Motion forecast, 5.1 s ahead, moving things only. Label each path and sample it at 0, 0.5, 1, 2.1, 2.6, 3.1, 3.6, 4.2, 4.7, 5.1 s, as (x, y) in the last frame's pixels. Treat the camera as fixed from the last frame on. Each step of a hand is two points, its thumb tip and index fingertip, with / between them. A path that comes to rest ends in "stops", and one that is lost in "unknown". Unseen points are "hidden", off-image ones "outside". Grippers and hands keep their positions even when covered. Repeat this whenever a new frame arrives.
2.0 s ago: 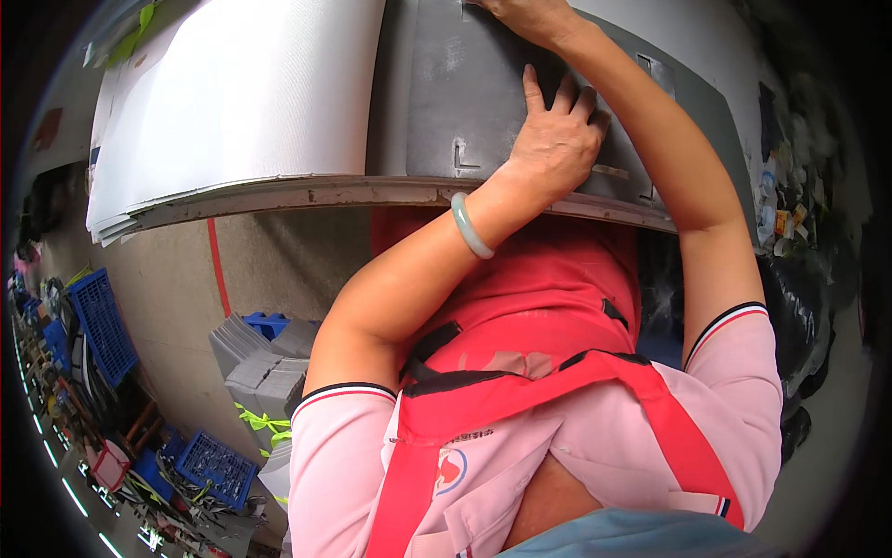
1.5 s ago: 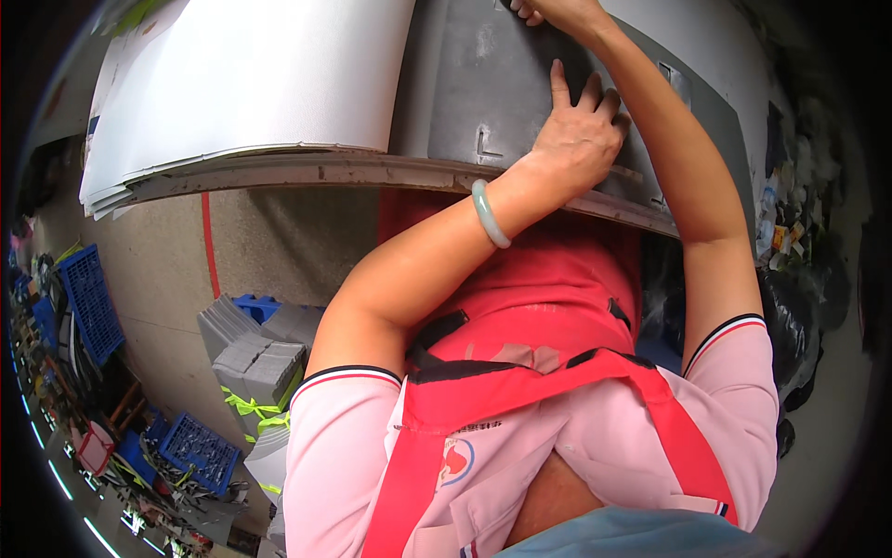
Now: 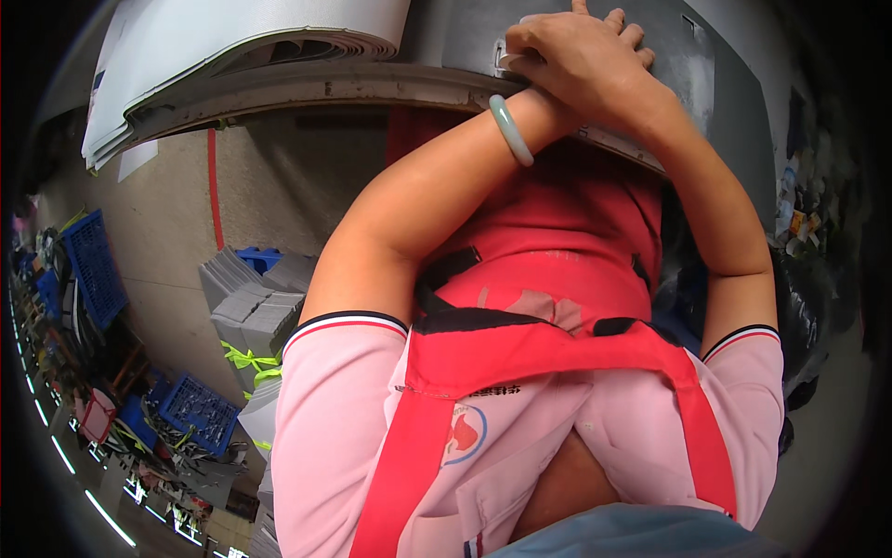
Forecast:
dark grey slotted template: (613, 28) (613, 28) (656, 64) (655, 80) (656, 84) (655, 86) (657, 88) (741, 104) (723, 52) (707, 38)
round white chalk: (505, 60) (711, 65) (803, 113) hidden hidden hidden hidden hidden (780, 166) (784, 144)
grey sheet with white back: (429, 31) (429, 31) (429, 31) (633, 102) (622, 98) (623, 98) (614, 91) (610, 65) outside outside
left hand: (640, 70)/(646, 47) (634, 70)/(633, 52) (640, 207)/(660, 202) (564, 101)/(576, 84) (551, 78)/(557, 81) (557, 92)/(557, 79) (526, 86)/(563, 76) (747, 175)/(757, 170) unknown
right hand: (519, 55)/(528, 42) (713, 65)/(712, 65) (798, 120)/(795, 103) (733, 84)/(724, 76) (731, 83)/(723, 75) (732, 85)/(724, 77) (732, 83)/(725, 75) (801, 144)/(790, 131) (777, 171)/(761, 143) (780, 150)/(759, 126)

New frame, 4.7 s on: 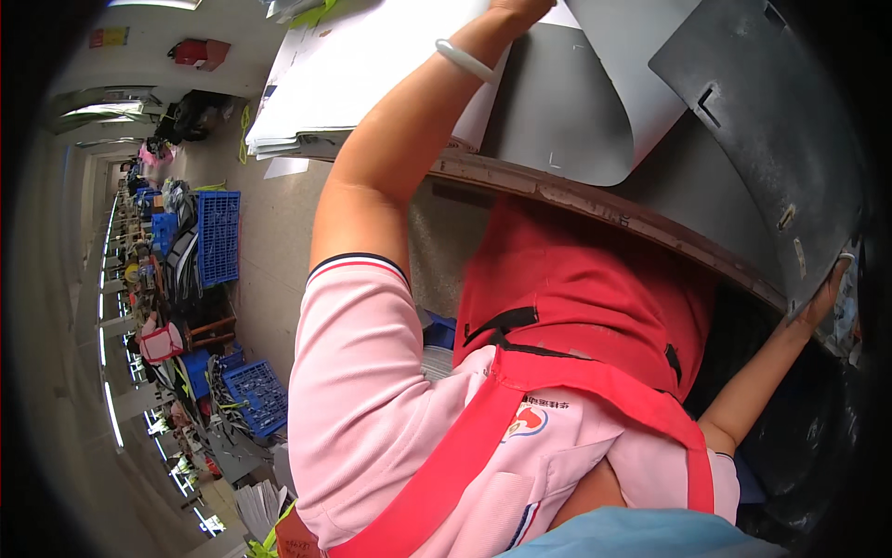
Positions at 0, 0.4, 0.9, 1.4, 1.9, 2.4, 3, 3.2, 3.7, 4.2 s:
dark grey slotted template: (780, 133) (763, 121) (680, 151) (657, 154) (652, 157) (647, 147) (644, 149) (669, 135) (647, 142) (647, 142)
round white chalk: (847, 255) (847, 226) (786, 162) hidden hidden hidden hidden (773, 158) (741, 223) (747, 235)
grey sheet with white back: (606, 84) (403, 62) (418, 71) stops
left hand: outside (264, 103)/(261, 106) (443, 111)/(451, 89) (561, 181)/(573, 168) (565, 180)/(569, 170) (561, 180)/(564, 170) (558, 181)/(563, 167) (661, 204)/(665, 194) (691, 181)/(701, 164) (693, 176)/(706, 159)
right hand: (843, 261)/(831, 233) (843, 234)/(826, 212) (783, 160)/(784, 167) (766, 157)/(767, 166) (763, 155)/(765, 163) (759, 154)/(761, 160) (757, 151)/(758, 160) (770, 160)/(770, 163) (741, 224)/(743, 220) (743, 243)/(746, 237)

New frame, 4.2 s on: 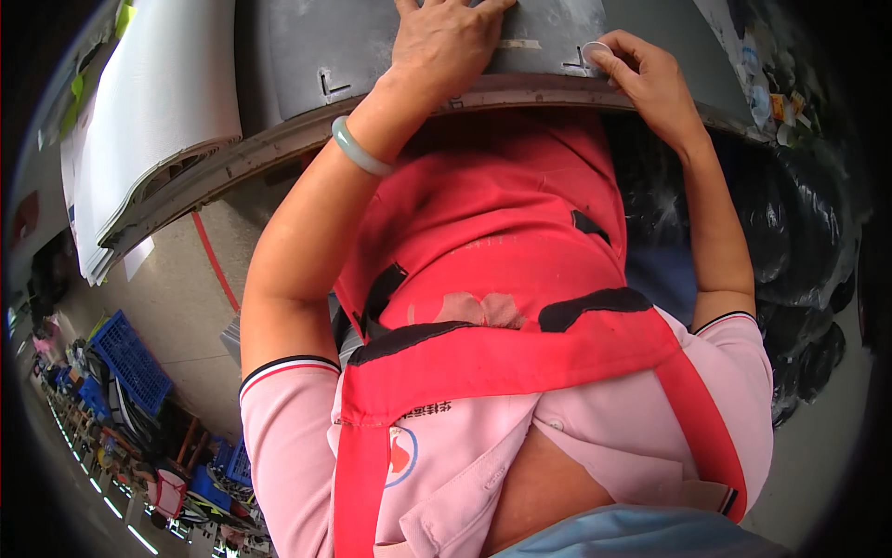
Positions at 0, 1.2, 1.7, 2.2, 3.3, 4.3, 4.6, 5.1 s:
dark grey slotted template: (432, 21) (432, 21) (432, 21) (432, 21) (432, 21) (432, 21) (432, 21) outside
round white chalk: (596, 52) outside outside hidden (351, 63) (392, 14) outside outside
left hand: (496, 15)/outside (500, 23)/(515, 3) (502, 24)/(516, 1) (515, 32)/(518, 3) (520, 27)/outside (504, 6)/outside (512, 22)/outside (562, 166)/(594, 148)
right hand: (595, 60)/(597, 53) outside outside outside (339, 56)/(348, 50) (393, 18)/(392, 10) outside outside

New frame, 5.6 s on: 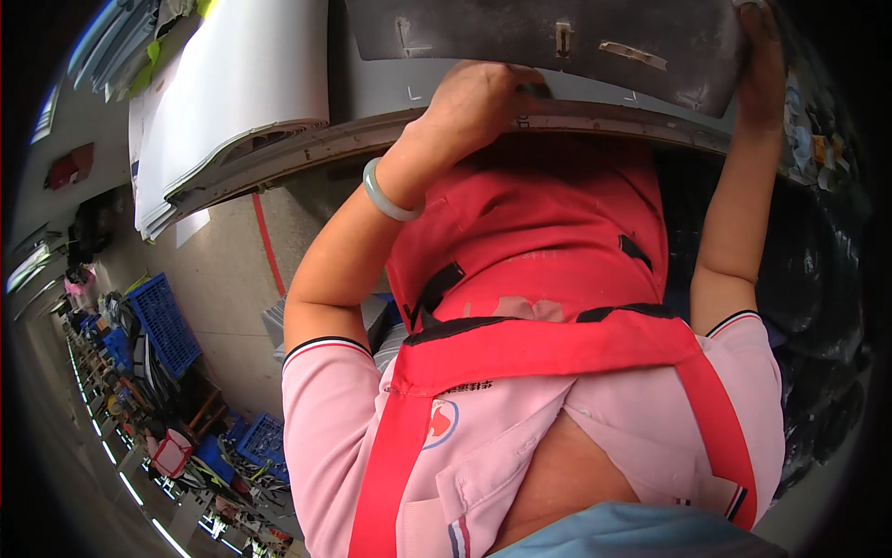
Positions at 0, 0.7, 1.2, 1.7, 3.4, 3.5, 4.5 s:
dark grey slotted template: (557, 17) (575, 16) (584, 11) outside (511, 42) (516, 42) (507, 31)
round white chalk: (748, 3) (743, 34) (738, 55) (752, 59) hidden hidden (646, 31)
grey sheet with white back: (557, 86) (493, 70) (433, 68) (300, 32) (247, 75) stops
left hand: (532, 105)/(535, 81) (643, 104)/(660, 97) (673, 6)/outside (76, 115)/(80, 108) (430, 110)/(423, 100) (428, 110)/(423, 99) (556, 52)/(553, 44)

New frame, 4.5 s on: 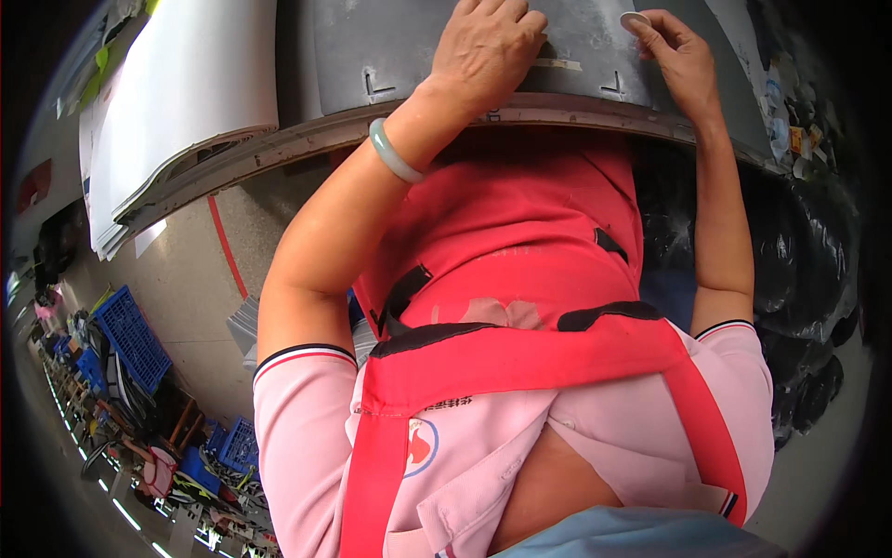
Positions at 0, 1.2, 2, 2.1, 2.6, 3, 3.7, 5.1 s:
round white chalk: (634, 21) (631, 0) outside outside hidden hidden (382, 31) outside
left hand: (536, 39)/(533, 30) (535, 36)/(552, 16) (538, 40)/(555, 20) (540, 39)/(556, 19) (552, 47)/(565, 24) (553, 47)/(563, 20) (552, 41)/(556, 13) (545, 34)/(550, 20)
right hand: (633, 27)/(630, 24) (630, 3)/(630, 3) outside outside outside outside (376, 17)/(390, 19) outside

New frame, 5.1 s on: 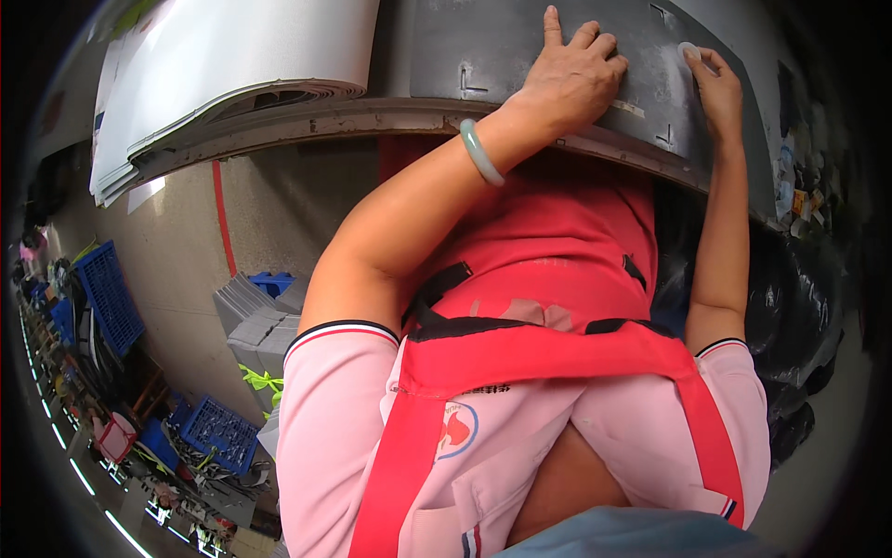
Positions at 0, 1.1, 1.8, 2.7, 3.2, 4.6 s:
dark grey slotted template: (564, 39) hidden (616, 54) (817, 108) hidden (768, 57)
round white chalk: (689, 53) hidden hidden (850, 191) hidden (815, 151)
grey sheet with white back: (393, 49) (595, 99) (591, 99) (568, 65) outside outside
left hand: (610, 76)/(615, 64) (559, 115)/(564, 95) (550, 110)/(561, 103) (694, 1)/outside unknown

